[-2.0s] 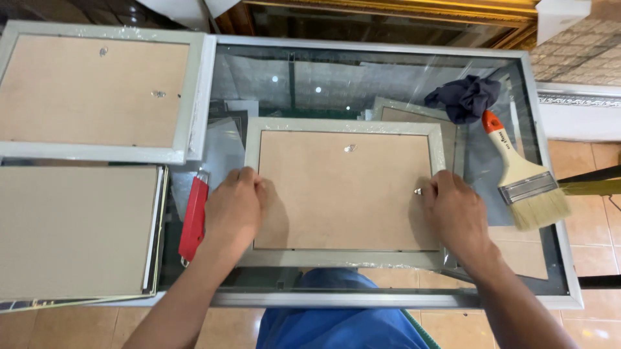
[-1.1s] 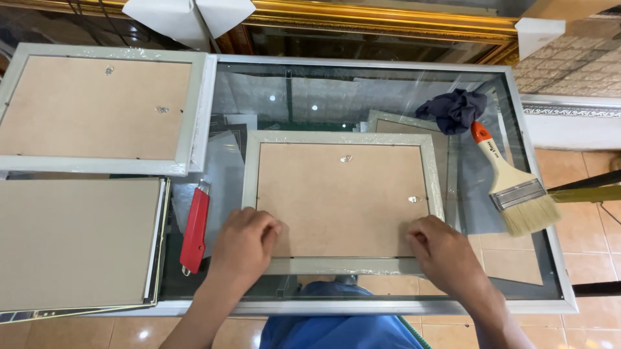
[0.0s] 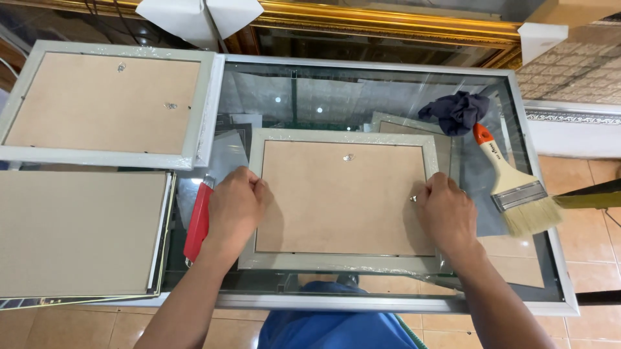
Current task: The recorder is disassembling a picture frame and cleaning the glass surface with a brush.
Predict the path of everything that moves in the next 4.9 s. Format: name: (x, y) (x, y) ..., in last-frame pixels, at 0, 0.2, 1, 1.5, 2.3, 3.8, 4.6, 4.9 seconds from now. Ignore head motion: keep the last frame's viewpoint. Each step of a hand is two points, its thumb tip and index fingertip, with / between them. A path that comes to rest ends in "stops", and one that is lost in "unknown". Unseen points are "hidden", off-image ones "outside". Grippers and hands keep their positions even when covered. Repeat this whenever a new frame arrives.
brown backing board: (345, 198) (345, 198) (345, 198) (345, 198) (337, 200) (335, 92) (341, 94) (341, 94)
left hand: (260, 185)/(255, 190) (261, 197)/(254, 202) (286, 145)/(286, 144) (280, 135)/(276, 130) (264, 133)/(264, 131) (263, 132)/(256, 121) (273, 136)/(264, 130) (278, 147)/(263, 122)
right hand: (426, 192)/(433, 195) (431, 199)/(433, 203) (392, 151)/(394, 148) (389, 153)/(390, 144) (347, 162)/(352, 158) (349, 60)/(351, 63) (411, 174)/(415, 155) (403, 186)/(413, 155)

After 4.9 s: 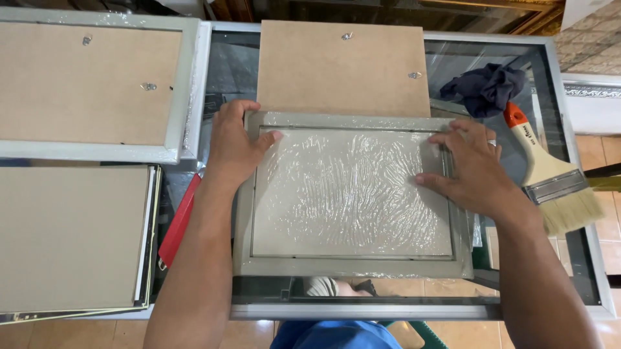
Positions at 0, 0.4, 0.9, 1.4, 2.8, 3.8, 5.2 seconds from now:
clear plastic film: (353, 192) (355, 190) (355, 92) (355, 92) (369, 78) (354, 71) (354, 71)
left hand: (274, 137)/(256, 108) (301, 160)/(292, 161) (282, 116)/(267, 83) (298, 149)/(295, 118) (290, 127)/(275, 108) (292, 131)/(277, 108) (293, 151)/(275, 102)
right hand: (420, 181)/(431, 145) (418, 164)/(421, 162) (426, 153)/(426, 131) (415, 161)/(420, 131) (377, 90)/(395, 102) (435, 51)/(448, 24) (461, 143)/(448, 131)

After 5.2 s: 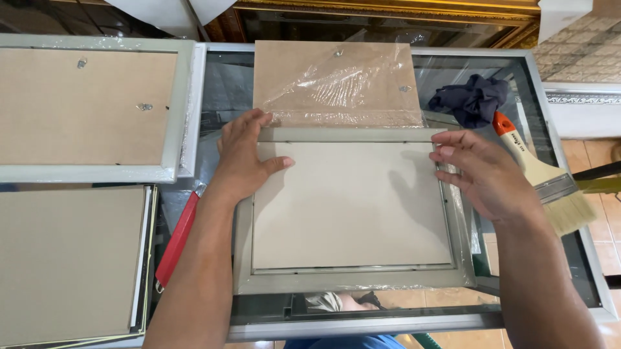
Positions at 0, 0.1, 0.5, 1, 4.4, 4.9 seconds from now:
off-white paper sheet: (350, 204) (350, 203) (357, 202) (391, 121) hidden hidden
left hand: (288, 165)/(269, 117) (289, 165)/(271, 121) (291, 163)/(270, 120) (283, 151)/(275, 121) (264, 138)/(256, 130) (267, 137)/(258, 128)
right hand: (451, 151)/(438, 139) (448, 151)/(436, 138) (463, 145)/(452, 134) (484, 170)/(474, 146) unknown

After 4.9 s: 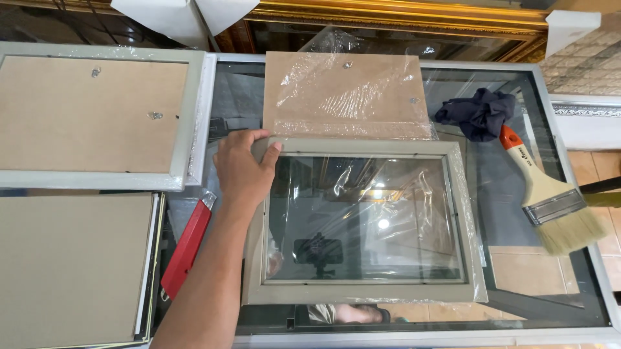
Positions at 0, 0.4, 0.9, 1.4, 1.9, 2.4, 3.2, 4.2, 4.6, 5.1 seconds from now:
wide paintbrush with orange tip: (547, 191) (547, 191) (539, 195) (533, 198) (550, 165) (333, 160) (368, 208) (558, 149) (397, 240) (397, 189)
left hand: (276, 145)/(268, 135) (277, 145)/(266, 135) (272, 147)/(263, 137) (262, 145)/(259, 140) (260, 145)/(259, 139) (257, 143)/(260, 139) (258, 143)/(255, 141) stops

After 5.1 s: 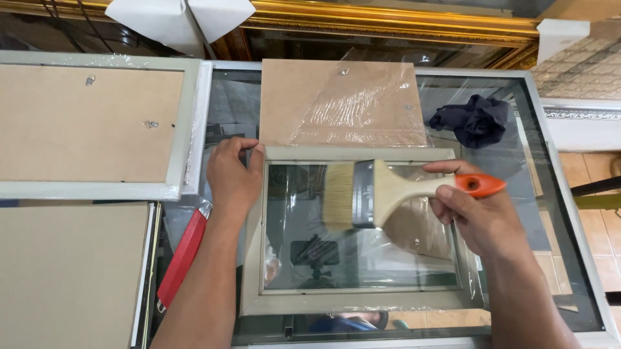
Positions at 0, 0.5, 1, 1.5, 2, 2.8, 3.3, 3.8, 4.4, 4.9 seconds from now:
wide paintbrush with orange tip: (393, 192) (492, 193) (357, 233) (352, 196) (503, 186) (460, 201) (490, 207) (356, 229) (327, 206) (447, 208)
right hand: (443, 191)/(427, 169) (559, 184)/(542, 178) (414, 231)/(398, 216) (409, 197)/(397, 185) (571, 172)/(553, 167) (527, 178)/(513, 178) (556, 181)/(539, 183) (410, 220)/(399, 213) (378, 204)/(370, 192) (508, 179)/(495, 185)

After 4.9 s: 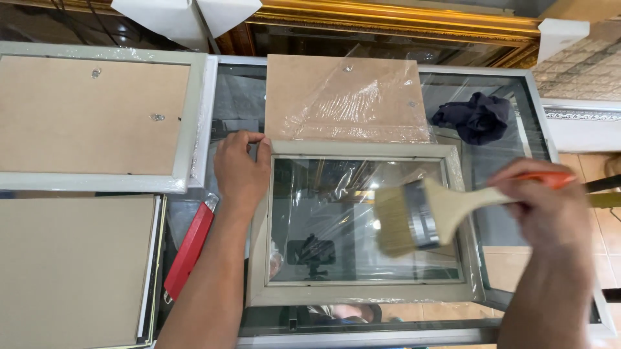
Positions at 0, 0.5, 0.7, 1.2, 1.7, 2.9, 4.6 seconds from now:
wide paintbrush with orange tip: (451, 207) (516, 217) (468, 224) (511, 200) (436, 199) (349, 236) (517, 231)
right hand: (512, 180)/(500, 185) (582, 192)/(566, 190) (530, 198)/(512, 197) (577, 178)/(562, 179) (495, 187)/(481, 183) (404, 226)/(390, 220) (560, 196)/(543, 199)

